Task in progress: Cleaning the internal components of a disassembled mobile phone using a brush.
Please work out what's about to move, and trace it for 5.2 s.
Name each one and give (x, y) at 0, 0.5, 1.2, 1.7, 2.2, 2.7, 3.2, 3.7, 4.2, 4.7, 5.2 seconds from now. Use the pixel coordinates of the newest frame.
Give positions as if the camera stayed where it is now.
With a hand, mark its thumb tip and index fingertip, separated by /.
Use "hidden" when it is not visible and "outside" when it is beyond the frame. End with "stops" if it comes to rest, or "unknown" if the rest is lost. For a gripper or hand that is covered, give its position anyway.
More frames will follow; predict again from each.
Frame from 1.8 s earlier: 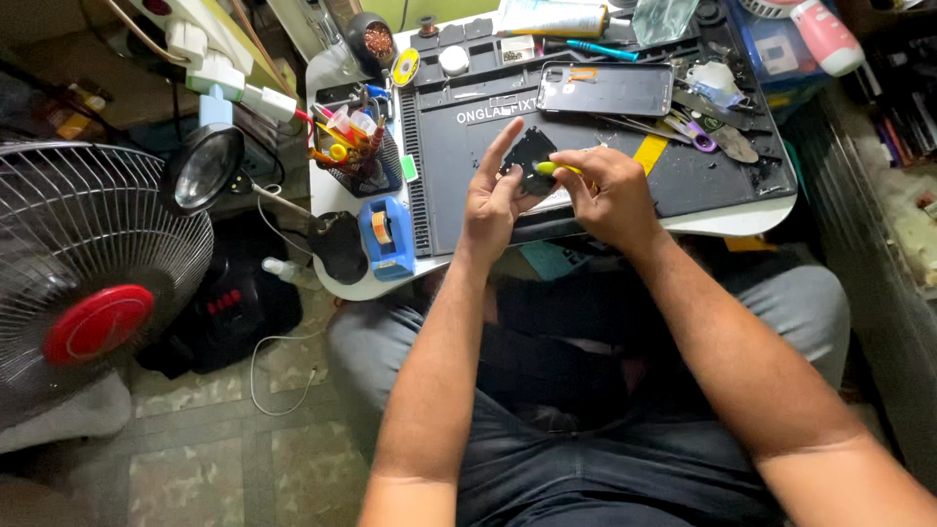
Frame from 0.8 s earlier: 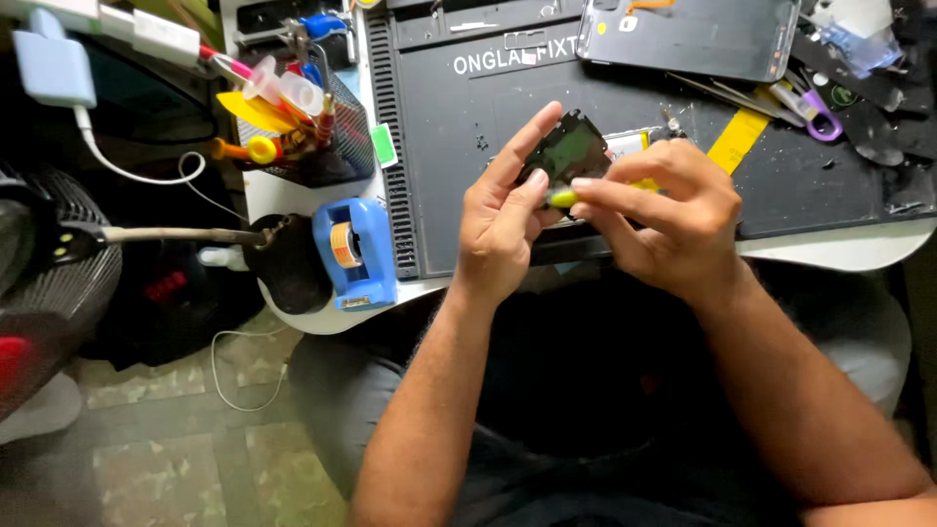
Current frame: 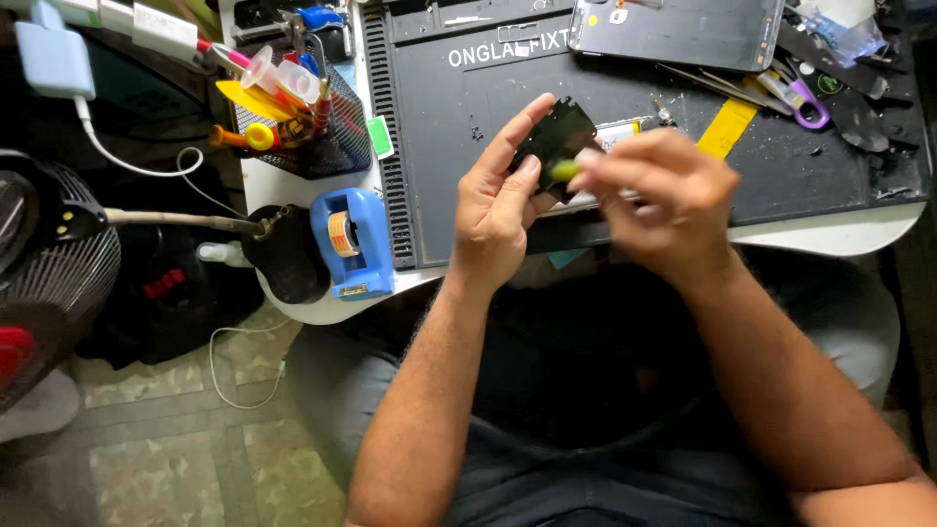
black plastic motherboard cover: (556, 142) (552, 156) (551, 158) (552, 156) (549, 152) (549, 156) (566, 182) (550, 179) (565, 188) (571, 189) (561, 193)
yellow-green toothbrush: (597, 168) (580, 190) (576, 198) (581, 199) (587, 190) (602, 177) (643, 233) (656, 184) (613, 182) (614, 176) (627, 160)
left hand: (537, 159)/(546, 103) (531, 169)/(543, 111) (525, 165)/(538, 111) (526, 167)/(538, 111) (520, 167)/(528, 112) (526, 167)/(535, 112) (570, 195)/(534, 116) (561, 224)/(530, 107) (563, 228)/(575, 133) (571, 231)/(581, 136) (520, 196)/(581, 140)
right hand: (589, 169)/(583, 158) (561, 190)/(557, 199) (552, 197)/(549, 204) (555, 194)/(551, 198) (563, 186)/(556, 189) (588, 173)/(572, 185) (599, 206)/(603, 194) (626, 236)/(629, 122) (602, 176)/(599, 163) (608, 173)/(601, 165) (622, 156)/(628, 144)

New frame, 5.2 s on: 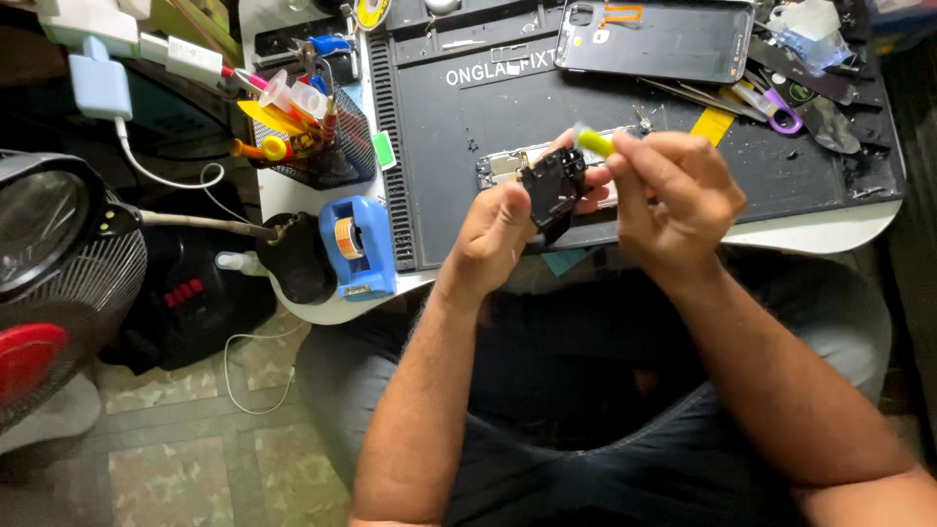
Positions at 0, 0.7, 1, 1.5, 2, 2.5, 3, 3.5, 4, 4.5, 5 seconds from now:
black plastic motherboard cover: (553, 186) (558, 202) (559, 208) (561, 211) (532, 155) (537, 155) (542, 162) (545, 163) (543, 166) (538, 166) (547, 170)
yellow-green toothbrush: (615, 154) (607, 167) (606, 176) (616, 157) (585, 198) (597, 192) (596, 206) (625, 161) (586, 191) (589, 182) (599, 166)
left hand: (514, 188)/(572, 137) (513, 172)/(586, 146) (519, 173)/(595, 145) (523, 169)/(587, 149) (493, 177)/(522, 119) (512, 187)/(527, 116) (513, 188)/(526, 125) (508, 187)/(530, 118) (500, 183)/(539, 123) (499, 185)/(535, 124) (507, 181)/(545, 126)
right hand: (611, 150)/(615, 139) (599, 161)/(597, 155) (602, 174)/(598, 169) (607, 153)/(613, 143) (567, 197)/(556, 198) (589, 189)/(584, 183) (577, 202)/(574, 192) (612, 155)/(614, 144) (574, 190)/(572, 183) (582, 177)/(576, 175) (590, 161)/(584, 157)

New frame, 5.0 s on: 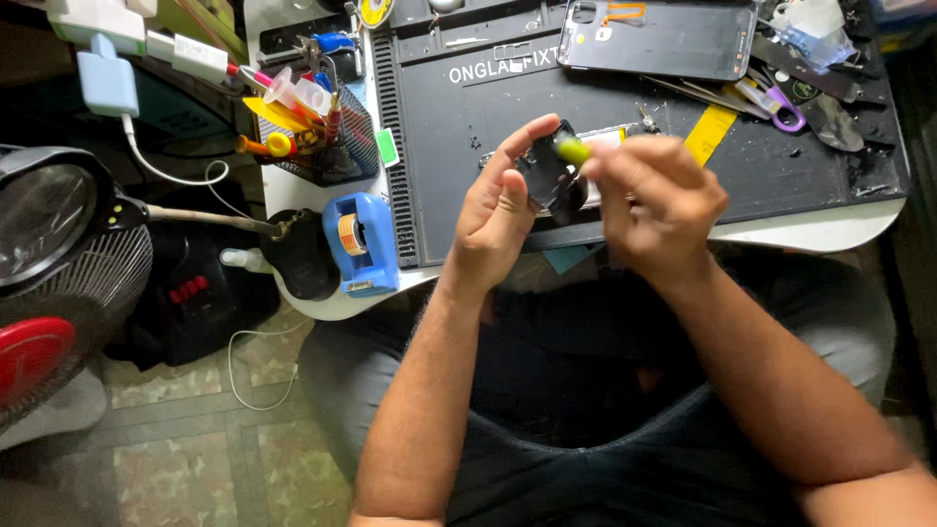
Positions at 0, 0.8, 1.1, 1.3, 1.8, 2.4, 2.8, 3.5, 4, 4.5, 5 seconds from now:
black plastic motherboard cover: (549, 167) (538, 148) (533, 148) (531, 150) (535, 156) (536, 183) (542, 184) (457, 128) (446, 144) (433, 162) (433, 162)
yellow-green toothbrush: (600, 162) (597, 175) (625, 168) (619, 156) (600, 179) (607, 170) (605, 171) (626, 160) (649, 144) (679, 121) (755, 125)
left hand: (509, 177)/(547, 123) (532, 174)/(541, 139) (539, 167)/(543, 153) (541, 166)/(545, 155) (539, 169)/(548, 162) (546, 179)/(559, 173) (546, 186)/(561, 162) (413, 120)/(429, 91) (482, 150)/(470, 101) (546, 236)/(522, 124) (552, 210)/(519, 126)
right hand: (592, 158)/(586, 154) (587, 175)/(585, 160) (619, 167)/(621, 152) (614, 152)/(620, 139) (590, 172)/(586, 171) (612, 166)/(596, 156) (601, 163)/(597, 156) (615, 153)/(617, 138) (644, 134)/(638, 117) (650, 132)/(668, 93) (705, 108)/(709, 87)

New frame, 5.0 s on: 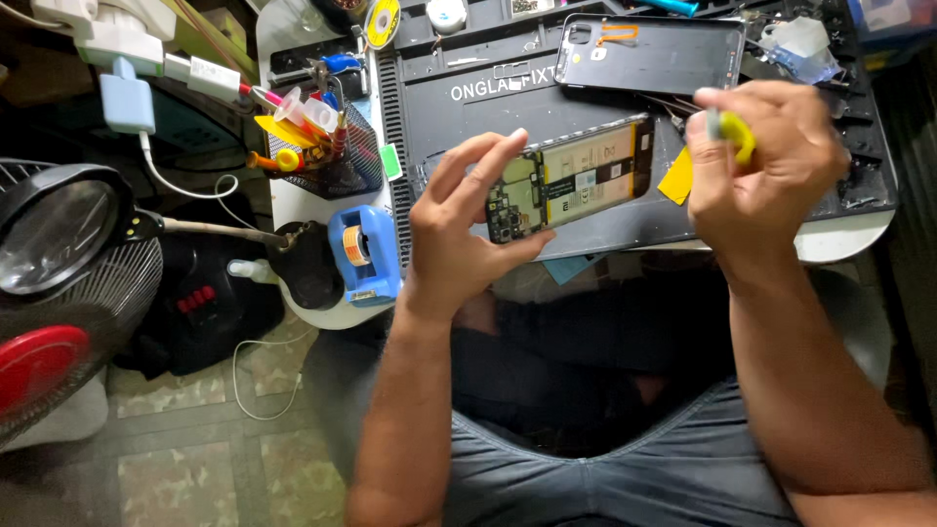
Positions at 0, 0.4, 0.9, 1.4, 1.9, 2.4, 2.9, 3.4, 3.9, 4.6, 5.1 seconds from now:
yellow-green toothbrush: (741, 139) (708, 144) (689, 150) (687, 156) (694, 168) (693, 172) (695, 163) (679, 184) (665, 181) stops
opened phone with exposed battery: (570, 177) (574, 171) (570, 189) (567, 190) (570, 196) (570, 198) (569, 180) (546, 190) (566, 253) (569, 257) (573, 258)
left hand: (549, 219)/(516, 141) (529, 213)/(473, 112) (517, 198)/(513, 155) (520, 199)/(513, 154) (514, 194)/(517, 164) (516, 192)/(517, 163) (480, 195)/(486, 131) (495, 178)/(487, 148) (569, 210)/(558, 165) (579, 214)/(566, 170) (584, 214)/(570, 173)
right hand: (693, 123)/(696, 103) (650, 139)/(648, 160) (630, 148)/(626, 121) (629, 152)/(625, 124) (635, 158)/(632, 124) (635, 162)/(632, 129) (634, 152)/(633, 122) (628, 199)/(628, 198) (614, 197)/(607, 191) (606, 197)/(605, 193) (602, 195)/(607, 183)

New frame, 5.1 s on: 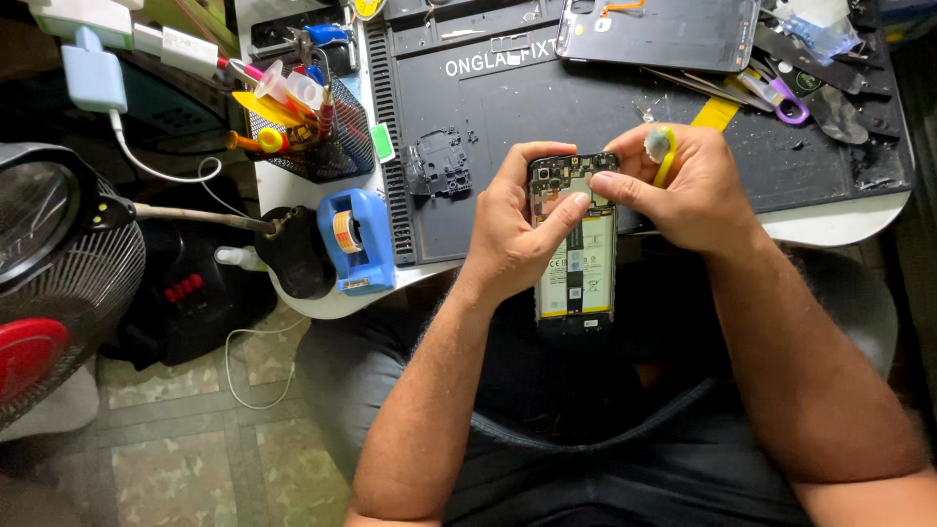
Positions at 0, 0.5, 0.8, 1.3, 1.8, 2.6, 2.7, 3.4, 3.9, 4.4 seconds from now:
left hand: (584, 198)/(570, 153) (582, 200)/(572, 154) (578, 195)/(570, 145) (580, 196)/(569, 143) (588, 199)/(575, 143) (576, 184)/(577, 144) (578, 209)/(574, 155) (585, 195)/(574, 148) (581, 190)/(574, 143) (568, 186)/(571, 143)

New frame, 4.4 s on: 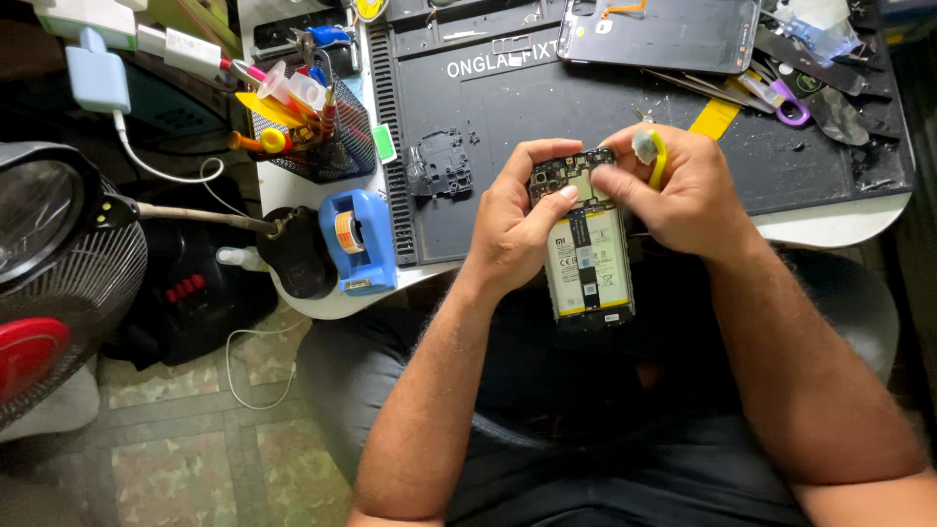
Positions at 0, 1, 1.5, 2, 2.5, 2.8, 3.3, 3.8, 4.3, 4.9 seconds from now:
right hand: (602, 169)/(603, 155) (585, 197)/(599, 159) (581, 201)/(597, 160) (591, 180)/(600, 157) (597, 175)/(598, 156) (586, 199)/(594, 160) (587, 199)/(593, 160) (589, 190)/(596, 158) (592, 179)/(596, 153) (588, 193)/(595, 157)

